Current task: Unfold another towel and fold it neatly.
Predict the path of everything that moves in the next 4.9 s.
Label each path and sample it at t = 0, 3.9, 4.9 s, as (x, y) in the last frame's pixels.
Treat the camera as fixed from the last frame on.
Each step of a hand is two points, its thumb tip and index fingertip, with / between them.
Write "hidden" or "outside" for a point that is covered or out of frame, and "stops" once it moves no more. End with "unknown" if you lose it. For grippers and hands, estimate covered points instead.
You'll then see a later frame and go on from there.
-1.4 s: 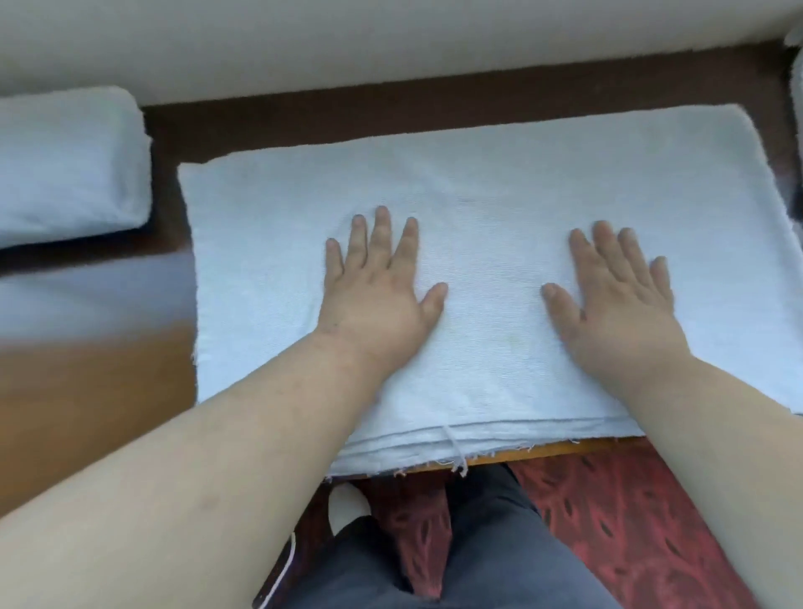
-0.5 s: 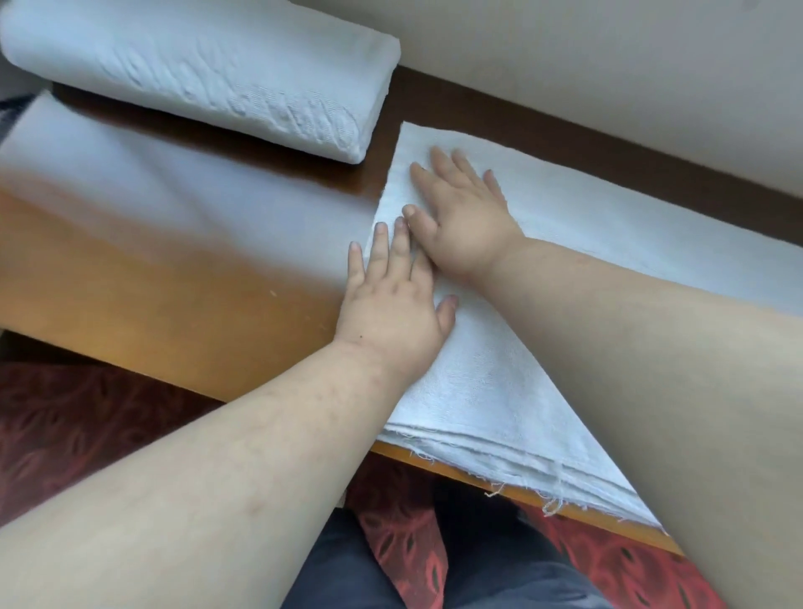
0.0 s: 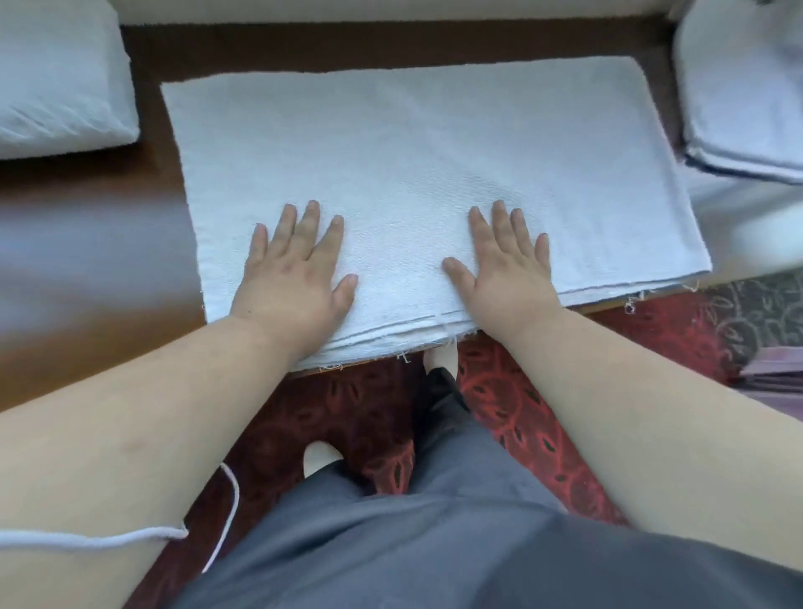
white towel with frayed edge: (427, 201) (340, 194) (397, 139)
left hand: (348, 270)/(336, 215) (175, 76)/(187, 49) (447, 147)/(462, 104)
right hand: (449, 257)/(476, 210) (220, 358)/(250, 332) (486, 176)/(500, 150)

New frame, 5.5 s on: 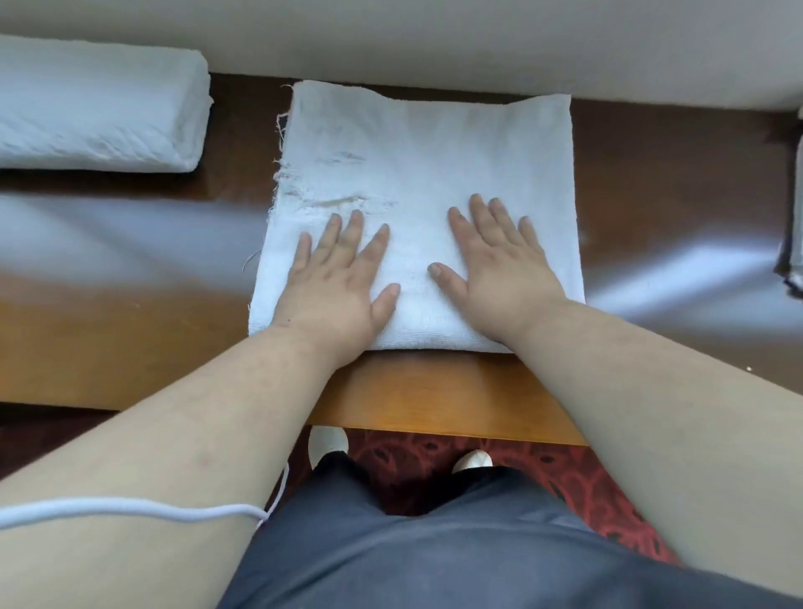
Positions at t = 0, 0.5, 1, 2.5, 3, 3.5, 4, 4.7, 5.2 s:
white towel with frayed edge: (420, 216) (420, 216) (417, 222) (412, 216) (410, 213) (405, 220) (405, 229) (405, 245) (405, 247)
left hand: (392, 284)/(382, 226) (306, 292)/(276, 245) (265, 267)/(269, 263) (274, 255)/(263, 269) (278, 245)/(262, 245) (253, 283)/(251, 288) (252, 277)/(260, 278) (267, 315)/(238, 282) (285, 139)/(273, 143)
right hand: (438, 264)/(455, 211) (531, 315)/(556, 271) (570, 274)/(557, 276) (550, 299)/(552, 298) (539, 294)/(542, 286) (563, 299)/(551, 293) (561, 302)/(550, 303) (553, 315)/(587, 290) (500, 262)/(546, 227)

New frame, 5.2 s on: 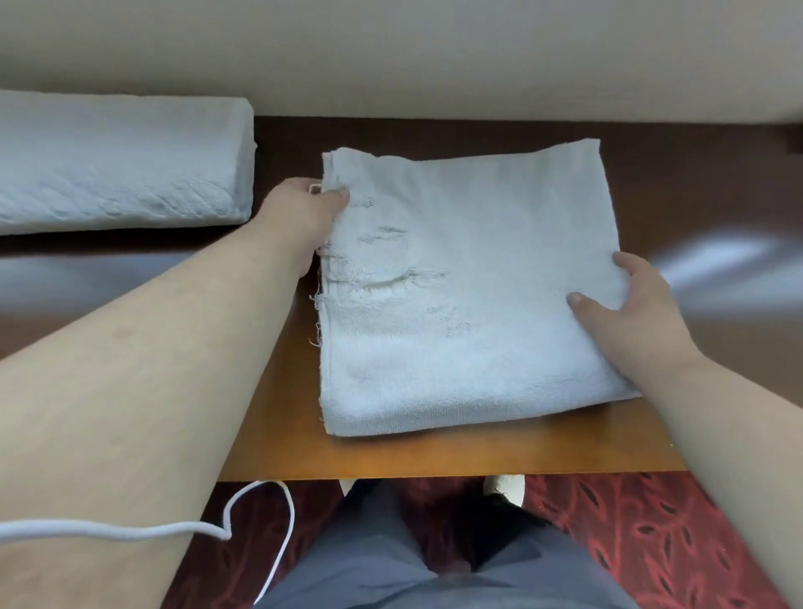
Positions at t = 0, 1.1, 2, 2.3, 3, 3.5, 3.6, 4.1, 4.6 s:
white towel with frayed edge: (470, 283) (466, 270) (468, 264) (461, 276) (470, 285) (476, 301) (492, 321) (486, 238) (471, 234)
left hand: (345, 184)/(327, 186) (352, 137)/(345, 139) (386, 169)/(375, 105) (438, 277)/(410, 226) (361, 427)/(359, 348) (326, 418)/(350, 370) (330, 394)/(324, 356) (310, 191)/(296, 173) (322, 178)/(305, 168)
right hand: (572, 293)/(610, 255) (600, 130)/(597, 152) (580, 133)/(606, 134) (527, 282)/(549, 236) (584, 425)/(583, 343) (634, 410)/(615, 360) (661, 393)/(687, 345) (670, 172)/(661, 160) (626, 199)/(617, 204)

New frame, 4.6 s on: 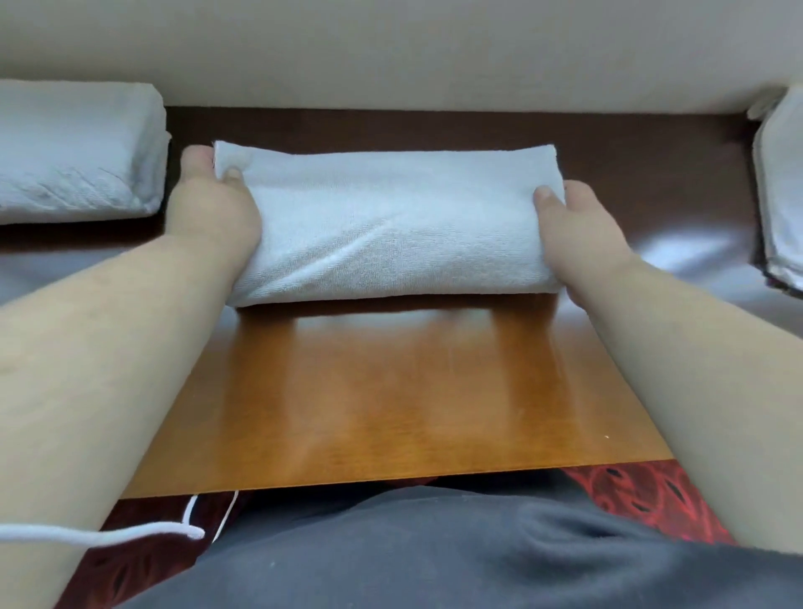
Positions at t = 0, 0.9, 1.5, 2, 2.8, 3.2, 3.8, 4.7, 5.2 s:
white towel with frayed edge: (395, 224) (385, 221) (389, 224) (406, 244) outside hidden hidden outside outside
left hand: (228, 166)/(214, 156) (329, 197)/(299, 150) (285, 211)/(266, 169) (282, 212)/(280, 242) unknown
right hand: (547, 183)/(543, 190) (439, 187)/(479, 139) (496, 194)/(520, 159) (535, 188)/(521, 212) outside unknown

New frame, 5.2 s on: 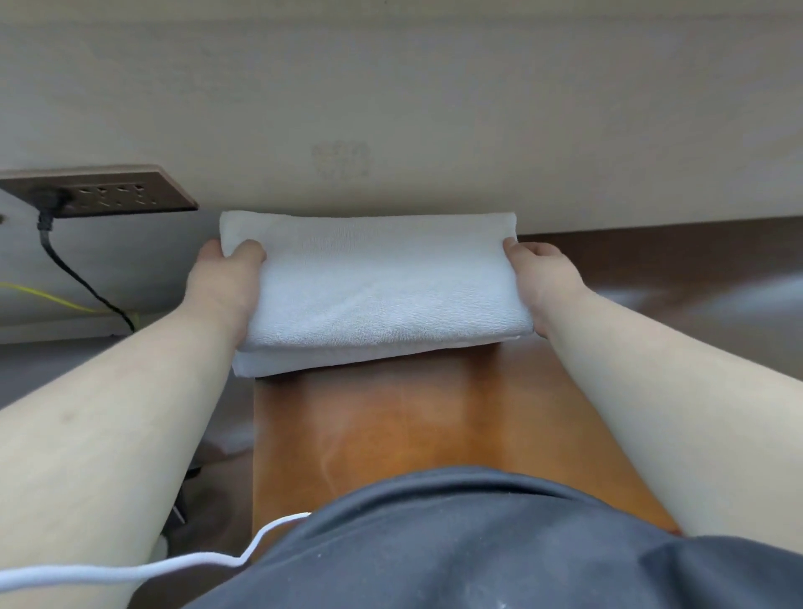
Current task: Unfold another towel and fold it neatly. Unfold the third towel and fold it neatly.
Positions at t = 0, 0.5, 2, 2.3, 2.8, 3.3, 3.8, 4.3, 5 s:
white towel with frayed edge: (379, 279) (524, 312) stops
left hand: (252, 246)/(241, 249) (264, 262)/(209, 213) outside outside outside outside outside outside outside
right hand: (506, 235)/(505, 252) (482, 232)/(481, 196) outside outside outside outside outside outside outside

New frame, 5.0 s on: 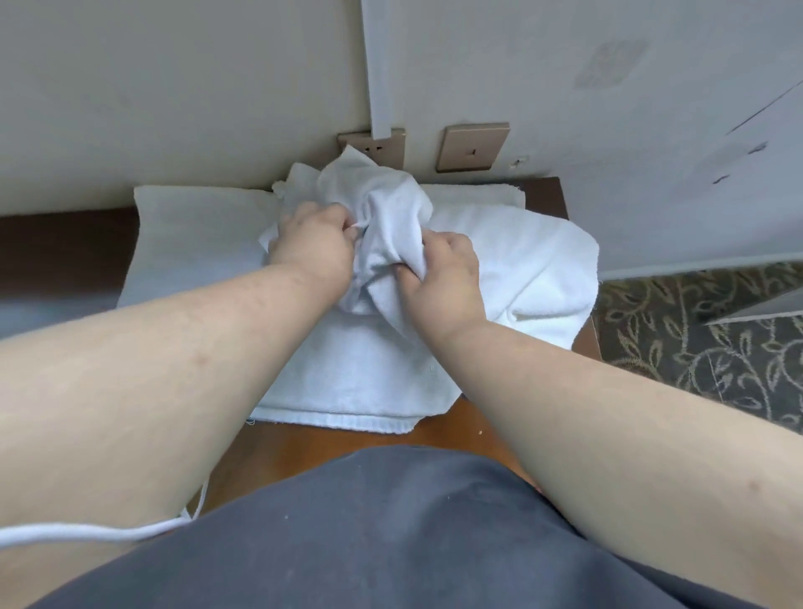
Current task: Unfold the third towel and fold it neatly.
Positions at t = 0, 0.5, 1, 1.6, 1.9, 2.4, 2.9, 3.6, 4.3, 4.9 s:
white hand towel: (374, 232) (156, 221) outside outside outside outside outside outside outside outside
left hand: (350, 222)/(344, 227) (61, 159)/(98, 193) outside outside outside outside outside outside outside outside
right hand: (402, 266)/(410, 243) (100, 298)/(89, 235) outside outside outside outside outside outside outside outside

